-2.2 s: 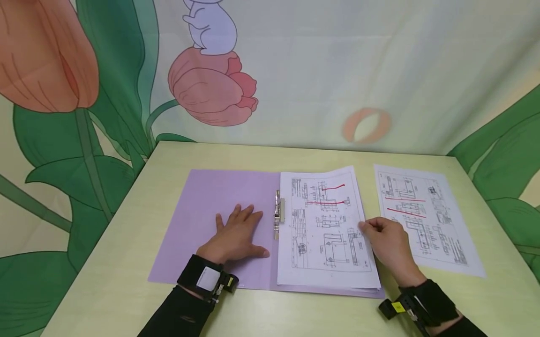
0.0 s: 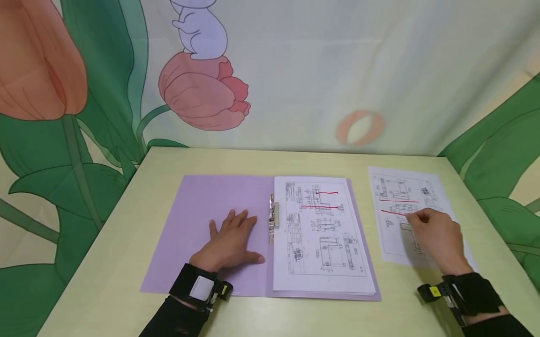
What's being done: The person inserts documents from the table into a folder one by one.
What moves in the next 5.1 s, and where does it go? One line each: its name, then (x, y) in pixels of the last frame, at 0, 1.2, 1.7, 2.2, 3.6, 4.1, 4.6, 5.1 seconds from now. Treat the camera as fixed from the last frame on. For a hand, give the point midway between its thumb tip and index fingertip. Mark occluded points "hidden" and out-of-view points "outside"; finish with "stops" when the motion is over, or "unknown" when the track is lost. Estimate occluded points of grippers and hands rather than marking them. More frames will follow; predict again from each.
technical drawing sheet with red lines: (415, 212) (413, 220) (422, 216) (430, 193) (321, 233) stops
right hand: (405, 218) (445, 225) (459, 214) (467, 205) (353, 230) (354, 229) (357, 230) (322, 221)

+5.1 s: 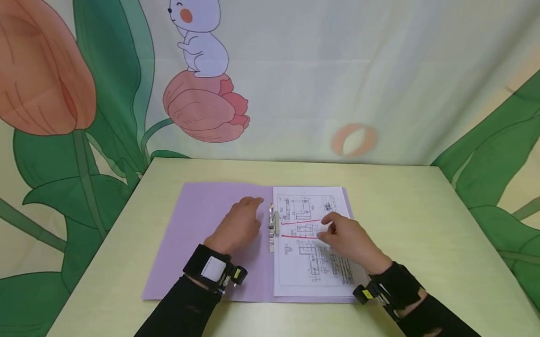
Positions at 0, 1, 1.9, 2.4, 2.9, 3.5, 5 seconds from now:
left hand: (260, 211) (276, 200) (270, 227) (268, 229) (270, 229) (269, 229) (188, 216)
right hand: (319, 229) (300, 233) (300, 233) (300, 233) (300, 233) (300, 233) (324, 227)

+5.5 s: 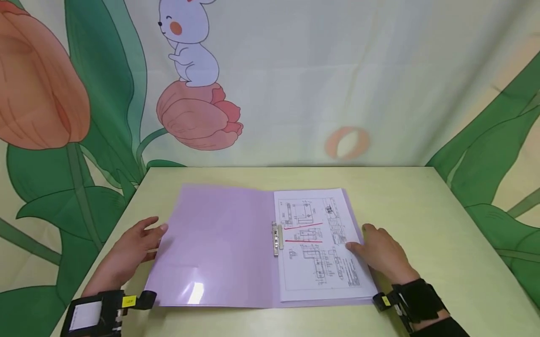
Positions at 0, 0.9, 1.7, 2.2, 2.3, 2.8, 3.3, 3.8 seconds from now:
purple folder with metal clip: (265, 247) (267, 250) (313, 236) (307, 242) (306, 241) (297, 237) stops
left hand: (167, 220) (178, 205) (294, 237) (292, 249) (290, 248) (274, 245) stops

